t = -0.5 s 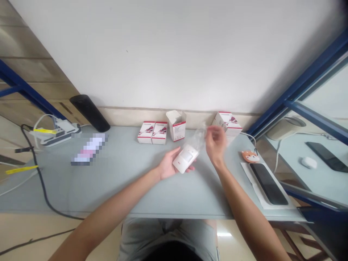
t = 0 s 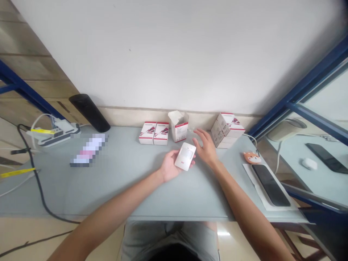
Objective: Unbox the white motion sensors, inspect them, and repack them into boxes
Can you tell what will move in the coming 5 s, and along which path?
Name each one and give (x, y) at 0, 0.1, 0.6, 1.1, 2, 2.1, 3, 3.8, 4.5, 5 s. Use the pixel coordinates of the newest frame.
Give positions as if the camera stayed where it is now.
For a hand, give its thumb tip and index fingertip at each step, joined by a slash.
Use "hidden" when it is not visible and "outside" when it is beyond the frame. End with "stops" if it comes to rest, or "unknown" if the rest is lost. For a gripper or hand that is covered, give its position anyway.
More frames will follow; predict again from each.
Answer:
white motion sensor: (185, 157) (185, 156) (181, 153) (184, 156) (185, 159) (187, 159) (178, 154) (173, 154) (171, 154) (171, 151)
left hand: (181, 151)/(190, 149) (180, 152)/(190, 149) (176, 151)/(184, 144) (181, 145)/(191, 154) (183, 149)/(191, 157) (184, 149)/(192, 157) (174, 146)/(181, 150) (171, 147)/(178, 148) (169, 145)/(175, 148) (169, 145)/(174, 145)
right hand: (194, 139)/(194, 132) (198, 138)/(193, 132) (198, 136)/(192, 138) (228, 126)/(226, 133) (260, 120)/(257, 129) (260, 121)/(258, 129) (253, 120)/(248, 132) (209, 132)/(211, 141) (184, 146)/(188, 154) (198, 141)/(194, 140)

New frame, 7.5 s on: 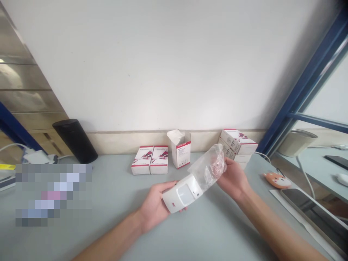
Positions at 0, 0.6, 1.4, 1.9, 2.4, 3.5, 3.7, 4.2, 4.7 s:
white motion sensor: (182, 194) (179, 189) (175, 184) (184, 176) (183, 176) (183, 178) stops
clear plastic bag: (208, 169) (202, 166) (187, 162) (190, 160) (186, 165) (184, 173) (183, 174) (182, 178) (184, 180)
left hand: (178, 182)/(188, 186) (176, 178)/(184, 179) (171, 173)/(182, 174) (174, 175)/(179, 170) (178, 178)/(179, 165) (184, 189)/(183, 173) (185, 192)/(184, 177) (185, 189)/(181, 172) (187, 194)/(184, 175)
right hand: (215, 159)/(217, 156) (213, 161)/(215, 160) (186, 178)/(184, 188) (187, 177)/(186, 171) (184, 184)/(183, 176) (185, 194)/(184, 182) (185, 191)/(182, 177) (184, 193)/(185, 180) (185, 195)/(183, 180)

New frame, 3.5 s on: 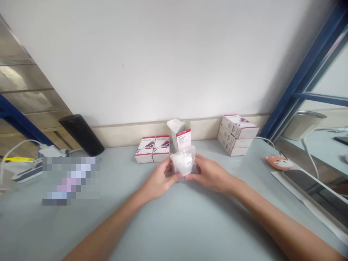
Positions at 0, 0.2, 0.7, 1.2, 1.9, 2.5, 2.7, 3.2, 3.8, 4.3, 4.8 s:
white motion sensor: (183, 164) (183, 163) (182, 164) (183, 165) (170, 155) (177, 156) (175, 158) (177, 156) (177, 158) (180, 162) (175, 162)
clear plastic bag: (183, 159) (182, 159) (182, 163) (183, 165) (172, 157) (179, 156) (179, 158) (181, 157) (180, 158) (183, 161) (178, 162)
left hand: (183, 173)/(183, 159) (185, 176)/(184, 163) (184, 173)/(181, 158) (187, 177)/(184, 161) (168, 151)/(169, 146) (177, 163)/(165, 142) (174, 160)/(160, 139) (180, 166)/(170, 143) (176, 170)/(168, 145) (180, 170)/(176, 156) (165, 156)/(181, 156)
right hand: (185, 177)/(185, 167) (184, 175)/(182, 163) (184, 177)/(185, 165) (185, 178)/(183, 166) (189, 163)/(185, 149) (192, 150)/(195, 153) (191, 154)/(192, 152) (192, 159)/(188, 153) (192, 159)/(187, 153) (196, 151)/(197, 155) (194, 151)/(199, 161)

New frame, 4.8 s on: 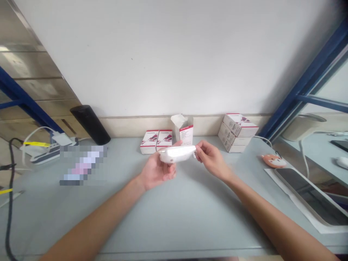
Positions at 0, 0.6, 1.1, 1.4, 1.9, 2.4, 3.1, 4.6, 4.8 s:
white motion sensor: (177, 154) (175, 160) (207, 126) (216, 120) (194, 137) (183, 143) (183, 149) (182, 159) (183, 160)
clear plastic bag: (180, 154) (175, 159) (209, 124) (218, 117) (195, 134) (184, 140) (184, 147) hidden hidden
white and red cardboard box: (184, 133) (184, 133) (188, 133) (196, 140) (187, 155) (184, 165) (184, 166) stops
white mounting bracket: hidden hidden (200, 154) (200, 154) (200, 154) (200, 154) (200, 154) (185, 162) (186, 162)
right hand: (195, 145)/(199, 155) (180, 173)/(181, 149) (201, 142)/(209, 124) (207, 142)/(218, 123) (194, 158)/(196, 140) (196, 156)/(189, 154) (206, 141)/(203, 137) (208, 144)/(204, 143) (208, 156)/(207, 156)

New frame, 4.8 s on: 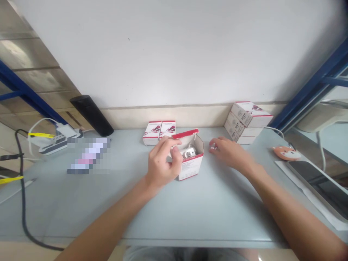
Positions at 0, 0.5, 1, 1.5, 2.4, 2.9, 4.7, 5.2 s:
white and red cardboard box: (189, 160) (184, 153) (187, 155) (188, 155) (186, 156) (186, 156) (150, 123) (149, 124)
white mounting bracket: (190, 154) (193, 156) (195, 158) (197, 158) (190, 148) hidden hidden hidden
small white mounting piece: (213, 148) (196, 146) hidden hidden hidden hidden hidden hidden
left hand: (175, 148)/(182, 147) (187, 155)/(184, 142) (191, 159)/(188, 147) (192, 158)/(189, 146) (183, 145)/(183, 131) (180, 145)/(183, 133) (140, 126)/(149, 128) (147, 126)/(146, 125)
right hand: (213, 148)/(212, 147) (204, 150)/(196, 146) (207, 147)/(193, 142) (201, 153)/(195, 138) (206, 143)/(199, 140) (196, 149)/(197, 141) (146, 134)/(141, 127) (235, 114)/(235, 104)

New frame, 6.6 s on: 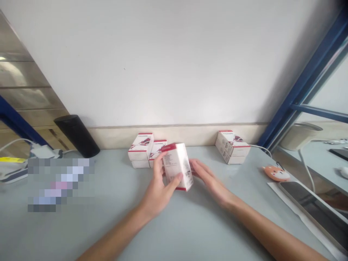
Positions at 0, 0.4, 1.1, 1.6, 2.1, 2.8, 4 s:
white and red cardboard box: (178, 167) (198, 175) (181, 181) (182, 174) (182, 172) (182, 172) (177, 165)
white mounting bracket: hidden (196, 176) (177, 181) (179, 173) (180, 171) (182, 171) (207, 156)
small white mounting piece: hidden hidden hidden hidden (189, 170) (208, 155) (215, 160)
left hand: (178, 174)/(169, 154) (182, 185)/(186, 168) (191, 192)/(183, 177) (184, 178)/(180, 178) (182, 177)/(181, 176) (179, 180)/(184, 170) (177, 170)/(169, 160)

